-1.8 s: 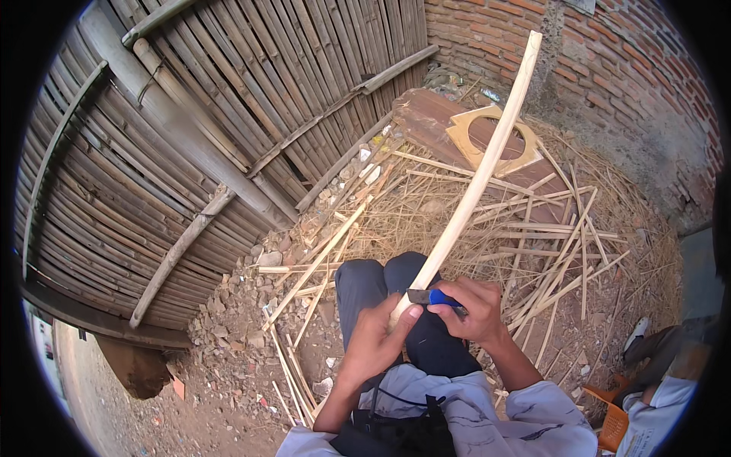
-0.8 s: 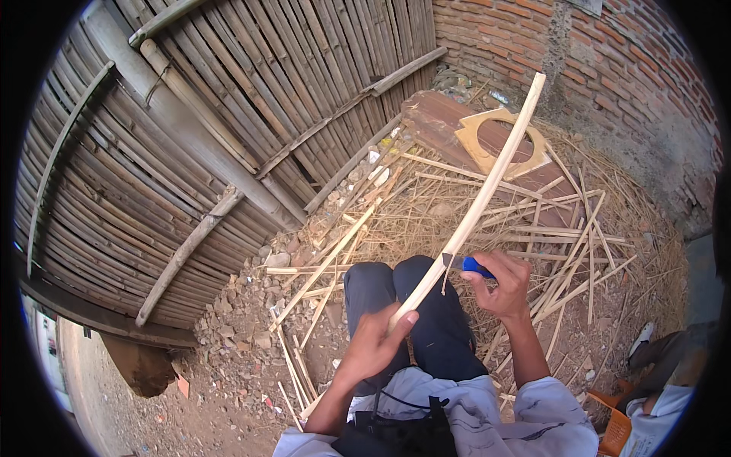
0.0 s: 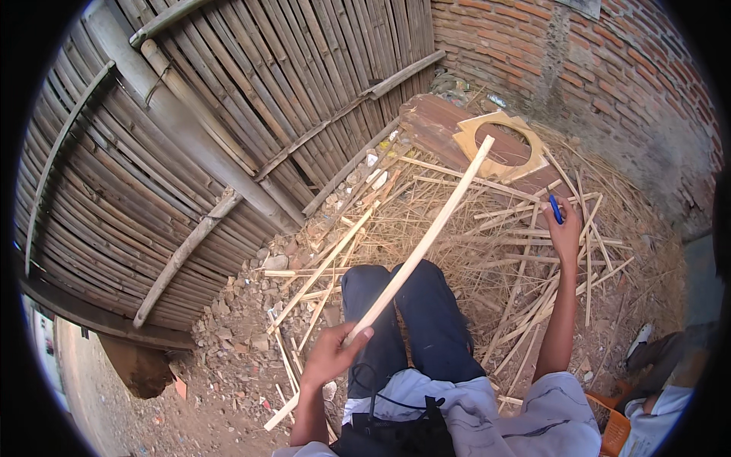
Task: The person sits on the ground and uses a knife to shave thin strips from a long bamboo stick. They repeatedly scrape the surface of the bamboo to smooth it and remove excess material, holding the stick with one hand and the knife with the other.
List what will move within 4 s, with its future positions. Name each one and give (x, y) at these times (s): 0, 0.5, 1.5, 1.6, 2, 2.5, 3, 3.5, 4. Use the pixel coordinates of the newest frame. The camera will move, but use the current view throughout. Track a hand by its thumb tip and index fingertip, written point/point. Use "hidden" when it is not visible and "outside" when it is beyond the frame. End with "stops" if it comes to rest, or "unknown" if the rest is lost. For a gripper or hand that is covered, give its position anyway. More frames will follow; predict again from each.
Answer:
long bamboo strip: (411, 263) (461, 263) (465, 256) (468, 257) (432, 246) (492, 255) (501, 250) (496, 222) (488, 209)
blue-handled utility knife: (554, 206) (502, 235) (554, 212) (560, 214) (561, 219) (523, 250) (529, 251) (444, 315) (431, 315)
left hand: (373, 332)/(370, 331) (402, 336)/(402, 327) (395, 329)/(399, 320) (396, 329)/(400, 320) (375, 316)/(385, 311) (403, 314)/(411, 296) (393, 315)/(412, 320) (425, 333)/(420, 304) (429, 325)/(419, 298)
right hand: (548, 202)/(552, 201) (482, 237)/(472, 237) (534, 200)/(530, 198) (541, 199)/(537, 200) (538, 209)/(547, 190) (491, 249)/(481, 246) (532, 250)/(513, 241) (432, 328)/(445, 304) (426, 327)/(437, 305)

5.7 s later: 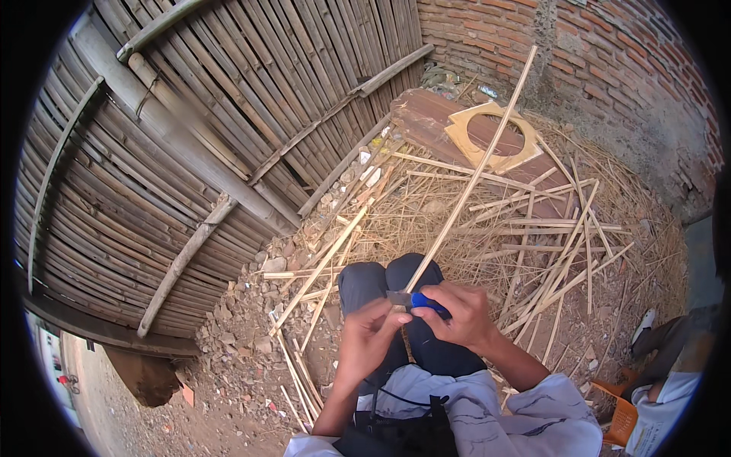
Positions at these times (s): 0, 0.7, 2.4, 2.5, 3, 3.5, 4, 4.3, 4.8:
long bamboo strip: (464, 199) (464, 202) (460, 200) (466, 196) (466, 203) (444, 253) (421, 220) (445, 210) (472, 214)
blue-handled utility knife: (418, 300) (418, 300) (447, 278) (431, 292) (425, 292) (518, 180) (482, 229) (468, 247) (471, 249)
left hand: (404, 312)/(410, 301) (408, 317)/(401, 301) (390, 306)/(410, 302) (399, 308)/(413, 302) (403, 309)/(408, 302) (380, 335)/(388, 333) (373, 315)/(388, 316) (387, 309)/(404, 307) (397, 306)/(407, 300)
right hand: (415, 309)/(426, 292) (426, 295)/(437, 280) (439, 284)/(449, 270) (424, 302)/(436, 285) (419, 302)/(433, 285) (515, 180)/(518, 179) (472, 236)/(469, 226) (442, 256)/(440, 241) (447, 254)/(447, 248)

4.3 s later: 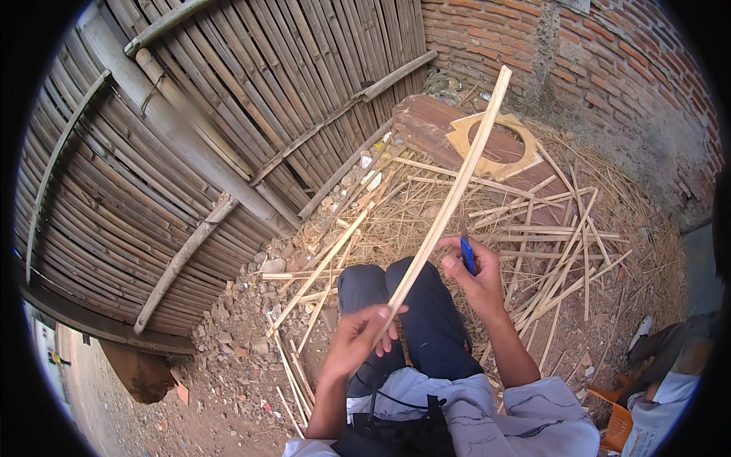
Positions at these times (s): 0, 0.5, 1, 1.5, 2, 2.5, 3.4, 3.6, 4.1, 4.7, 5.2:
long bamboo strip: (444, 215) (471, 219) (470, 204) (460, 231) (443, 212) (457, 203) (456, 208) (460, 207) (457, 211) (424, 255) (424, 233)
blue-handled utility knife: (467, 251) (470, 252) (427, 298) (478, 239) (455, 262) (424, 292) (434, 283) (421, 293) (425, 284) (544, 167) (498, 235)
left hand: (386, 311)/(403, 309) (396, 308)/(406, 302) (405, 311)/(405, 298) (397, 322)/(405, 320) (388, 313)/(392, 306) (410, 307)/(396, 292) (399, 308)/(408, 301) (404, 306)/(409, 297) (404, 307)/(404, 293) (371, 329)/(373, 321) (376, 310)/(391, 313)
right hand: (441, 259)/(439, 245) (447, 257)/(446, 252) (420, 308)/(432, 290) (467, 243)/(479, 232) (445, 271)/(455, 257) (418, 302)/(428, 285) (427, 290)/(437, 276) (416, 302)/(426, 287) (420, 293)/(432, 279) (541, 166)/(540, 168) (492, 239)/(503, 232)

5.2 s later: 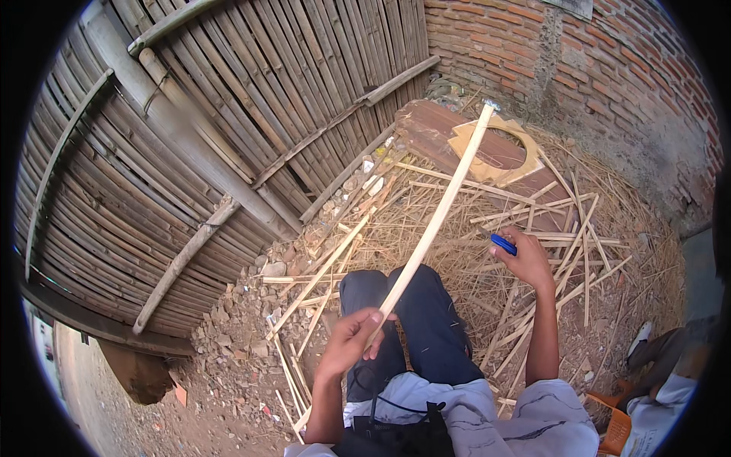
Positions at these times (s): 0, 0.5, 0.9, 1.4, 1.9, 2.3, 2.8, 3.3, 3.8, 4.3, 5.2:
long bamboo strip: (427, 240) (458, 221) (461, 206) (461, 204) (455, 219) (425, 263) (438, 223) (456, 208) (458, 208) (456, 214) (438, 217)
blue-handled utility knife: (500, 242) (459, 280) (428, 301) (425, 300) (434, 285) (555, 171) (457, 276) (418, 302) (420, 298) (427, 290) (451, 281)
left hand: (378, 315)/(394, 318) (405, 313)/(416, 311) (414, 313)/(415, 308) (413, 309)/(410, 309) (406, 313)/(402, 324) (381, 339)/(378, 345) (400, 316)/(394, 313) (410, 308)/(406, 307) (405, 308)/(402, 308) (400, 312)/(396, 313) (401, 319)/(396, 315)
right hand: (495, 246)/(505, 238) (448, 289)/(457, 275) (420, 312)/(432, 296) (419, 309)/(432, 293) (425, 297)/(441, 281) (555, 169)/(550, 171) (447, 281)/(454, 271) (412, 313)/(424, 295) (413, 310)/(428, 292) (420, 299)/(434, 283) (439, 288)/(451, 274)

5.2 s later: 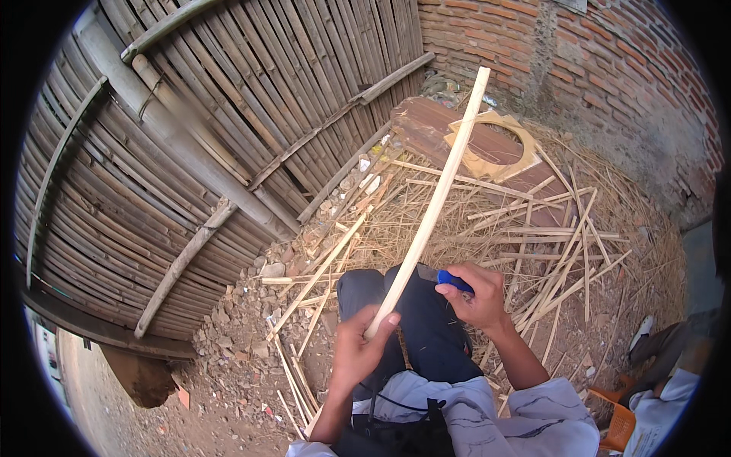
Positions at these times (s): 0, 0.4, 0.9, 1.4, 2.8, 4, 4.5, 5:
long bamboo strip: (432, 215) (452, 203) (447, 208) (448, 211) (394, 259) (429, 282) (396, 279) (393, 229)
blue-handled utility knife: (445, 279) (413, 304) (431, 280) (434, 277) (519, 211) (533, 197) (552, 209) (515, 273)
left hand: (396, 318)/(392, 314) (408, 314)/(401, 307) (401, 315)/(396, 313) (397, 318)/(393, 320) (369, 336)/(362, 337) (375, 349)/(367, 346) (360, 342)/(354, 341) (358, 315)/(377, 322)
right hand: (434, 287)/(446, 272) (409, 314)/(419, 296) (422, 290)/(436, 276) (425, 287)/(439, 273) (512, 209)/(517, 204) (522, 188)/(519, 192) (550, 210)/(555, 209) (513, 266)/(514, 269)

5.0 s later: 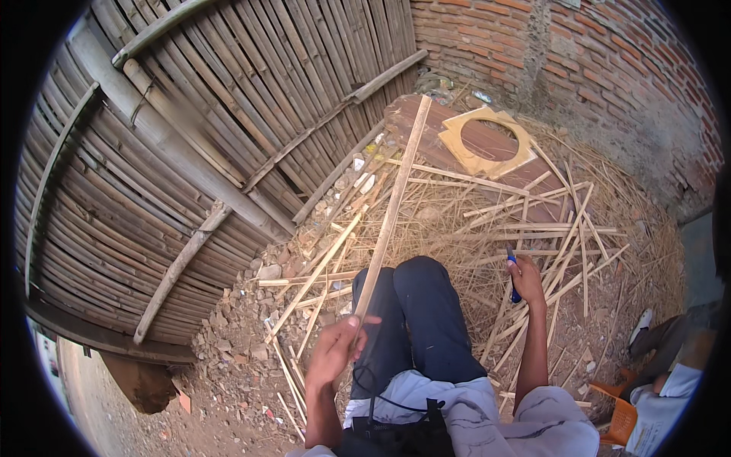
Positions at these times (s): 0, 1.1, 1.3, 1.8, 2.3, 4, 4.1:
long bamboo strip: (387, 228) (440, 190) (444, 189) (441, 193) (458, 209) (430, 211) (436, 209)
blue-handled utility knife: (513, 270) (429, 295) (417, 300) (407, 301) (412, 305) (442, 278) (435, 284)
left hand: (355, 317)/(373, 323) (388, 317)/(398, 317) (397, 315)/(402, 313) (395, 306)/(395, 310) (397, 313)/(395, 310) (378, 306)/(398, 314) (382, 305)/(402, 313)
right hand: (511, 263)/(511, 266) (419, 308)/(423, 283) (410, 313)/(415, 289) (403, 313)/(411, 290) (408, 314)/(418, 294) (434, 284)/(445, 267) (429, 291)/(439, 274)

